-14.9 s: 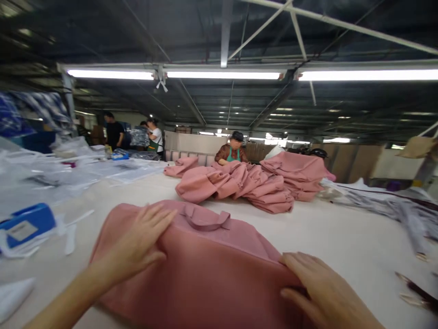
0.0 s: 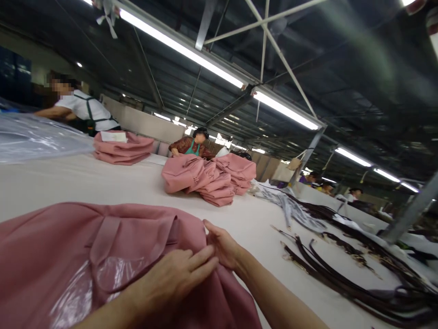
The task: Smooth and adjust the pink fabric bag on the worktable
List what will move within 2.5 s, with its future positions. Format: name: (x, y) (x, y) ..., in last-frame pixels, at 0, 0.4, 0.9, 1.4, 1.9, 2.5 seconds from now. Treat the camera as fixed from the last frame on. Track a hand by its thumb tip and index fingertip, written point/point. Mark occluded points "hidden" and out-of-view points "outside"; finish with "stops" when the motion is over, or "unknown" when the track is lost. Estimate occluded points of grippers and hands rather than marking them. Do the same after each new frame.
pink fabric bag: (116, 267) (141, 256) (145, 257) (143, 270) (147, 270) (149, 274)
left hand: (193, 280)/(218, 260) (190, 264)/(199, 275) (193, 254)/(206, 264) outside/(217, 274) (193, 323)/(216, 276) (196, 319)/(219, 279)
right hand: (201, 223)/(189, 228) (237, 270)/(233, 271) (212, 289)/(204, 281) (201, 285)/(200, 296) outside (241, 321)/(228, 304)

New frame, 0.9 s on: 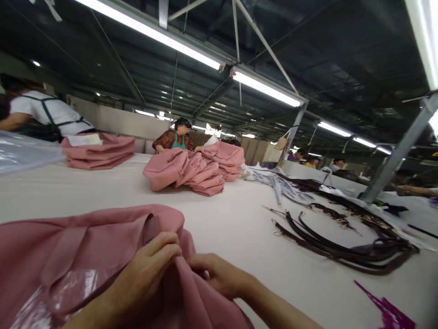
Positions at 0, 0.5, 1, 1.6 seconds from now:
pink fabric bag: (109, 270) (117, 280) (117, 282) (121, 285)
left hand: (168, 255)/(183, 262) outside/(199, 269) (179, 322)/(197, 271) (183, 317)/(202, 273)
right hand: (195, 285)/(187, 278) (188, 281)/(187, 291) (229, 323)/(226, 322) (223, 313)/(214, 296)

